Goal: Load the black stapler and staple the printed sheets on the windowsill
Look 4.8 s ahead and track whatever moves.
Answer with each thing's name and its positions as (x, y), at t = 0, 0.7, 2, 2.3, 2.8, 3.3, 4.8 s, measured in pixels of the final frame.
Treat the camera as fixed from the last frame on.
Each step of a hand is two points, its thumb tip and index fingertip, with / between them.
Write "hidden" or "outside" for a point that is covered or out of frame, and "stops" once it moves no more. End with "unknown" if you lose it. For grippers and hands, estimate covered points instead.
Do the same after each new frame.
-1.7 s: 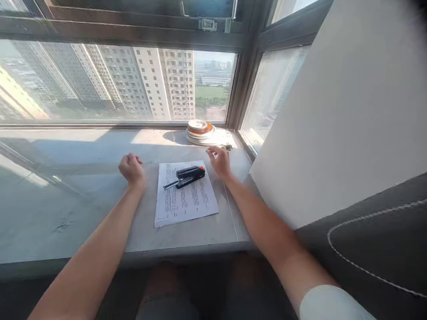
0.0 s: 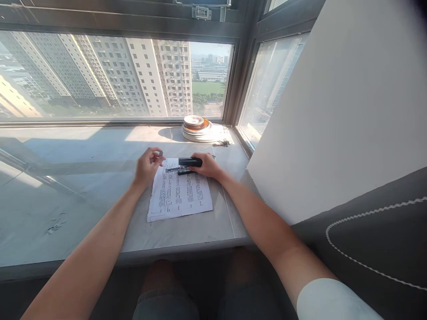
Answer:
small strip of staples: (159, 154) (165, 161) (170, 167) hidden hidden hidden hidden
left hand: (165, 157)/(163, 152) (168, 161)/(171, 158) (170, 164)/(176, 164) (173, 166)/(177, 166) (173, 167)/(177, 167) stops

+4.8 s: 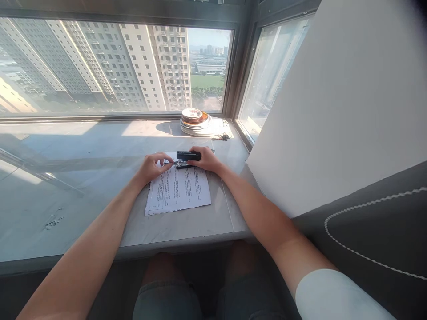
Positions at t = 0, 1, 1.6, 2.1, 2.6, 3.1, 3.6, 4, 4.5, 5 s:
black stapler: (188, 159) (191, 158) (189, 160) (188, 161) (186, 162) (185, 162) (185, 161) (185, 163) (183, 163) (183, 174)
left hand: (173, 164)/(174, 163) (172, 163)/(171, 158) (174, 164)/(171, 160) (175, 166)/(157, 171) (174, 167)/(158, 171) (174, 167)/(158, 171) (173, 165)/(158, 171) (174, 166)/(158, 171) (171, 167)/(157, 171) (158, 158)/(149, 164)
right hand: (189, 163)/(189, 157) (190, 161)/(191, 155) (187, 163)/(188, 157) (187, 165)/(188, 159) (185, 166)/(186, 159) (185, 166)/(185, 159) (183, 166)/(184, 158) (182, 166)/(183, 159) (180, 168)/(182, 161) (180, 179)/(181, 172)

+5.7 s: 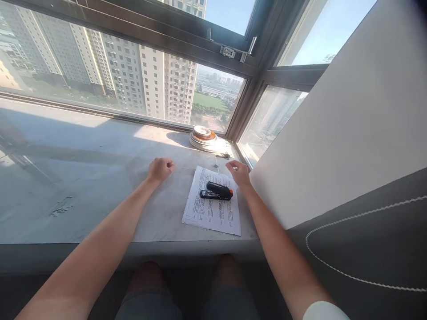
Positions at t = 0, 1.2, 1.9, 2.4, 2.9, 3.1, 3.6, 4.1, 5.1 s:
black stapler: (217, 191) (217, 191) (217, 191) (202, 187) (197, 177) (195, 176) (194, 175) (193, 167) (193, 171)
stack of printed sheets: (213, 202) (175, 197) (194, 183) stops
left hand: (171, 167)/(166, 171) (146, 154)/(150, 161) (189, 178)/(188, 173) (196, 193)/(193, 188) (193, 180)/(188, 178) (193, 179)/(191, 170) (171, 151)/(185, 161) (173, 154)/(182, 161) (175, 153)/(173, 151)
right hand: (226, 162)/(224, 167) (168, 169)/(160, 160) (198, 170)/(193, 165) (203, 158)/(201, 164) (201, 163)/(200, 172) (201, 162)/(200, 171) (194, 171)/(192, 171) (197, 168)/(190, 165) (190, 174)/(191, 168)

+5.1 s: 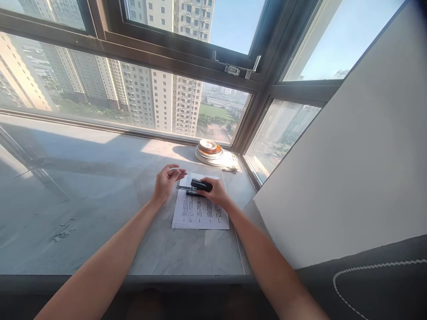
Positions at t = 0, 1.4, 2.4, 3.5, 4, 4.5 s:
small strip of staples: (169, 175) (169, 175) hidden (187, 183) (187, 183) hidden
left hand: (181, 170)/(180, 168) (168, 170)/(169, 173) (173, 175)/(177, 172) (192, 184)/(191, 184) stops
right hand: (197, 192)/(198, 184) (219, 173)/(216, 172) (232, 181)/(228, 180) (201, 188)/(200, 179) stops

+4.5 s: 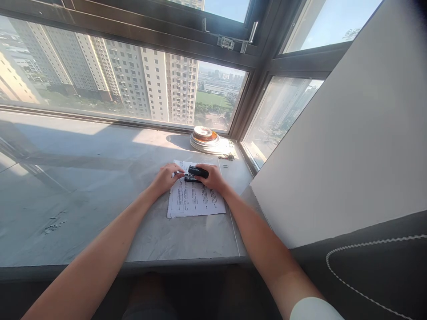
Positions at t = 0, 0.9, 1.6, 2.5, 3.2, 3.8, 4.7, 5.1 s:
black stapler: (197, 174) (197, 174) (200, 178) (196, 187) (219, 191) (219, 191) (219, 191) (188, 195)
stack of printed sheets: (196, 190) (196, 190) (196, 190) (196, 190) (196, 190) (167, 204) (198, 205) (199, 204)
left hand: (185, 173)/(185, 174) (185, 174)/(186, 174) (190, 182)/(190, 172) (167, 157)/(171, 164) (163, 158)/(169, 164) (148, 157)/(154, 163) (182, 176)/(183, 170) (179, 173)/(181, 167)
right hand: (195, 177)/(193, 168) (196, 177)/(195, 168) (197, 182)/(195, 172) (193, 191)/(192, 180) (216, 174)/(217, 167) (164, 174)/(162, 165) (193, 174)/(190, 166) (184, 203)/(179, 190)

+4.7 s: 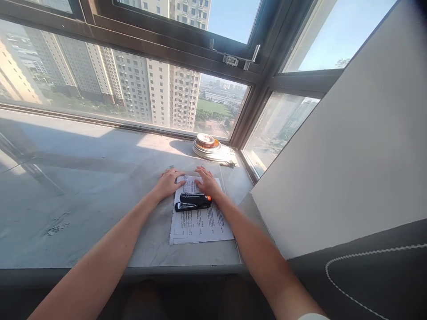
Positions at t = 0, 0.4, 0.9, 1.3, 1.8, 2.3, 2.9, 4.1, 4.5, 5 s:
black stapler: (193, 202) (190, 200) (215, 169) (221, 170) (220, 174) (216, 176) (213, 177) (213, 177) (212, 178) (218, 178)
stack of printed sheets: (199, 211) (200, 210) (197, 201) (193, 200) (195, 201) (194, 203) stops
left hand: (185, 181)/(186, 175) (182, 178)/(184, 172) (177, 172)/(180, 174) (172, 170)/(177, 170) (175, 172)/(179, 172) stops
right hand: (196, 179)/(193, 171) (188, 208)/(183, 195) (215, 169)/(214, 163) (222, 170)/(220, 167) (215, 167)/(217, 176) (217, 167)/(218, 181) (213, 169)/(217, 181) (213, 171)/(215, 182) (213, 170)/(214, 181) (212, 171)/(211, 179)

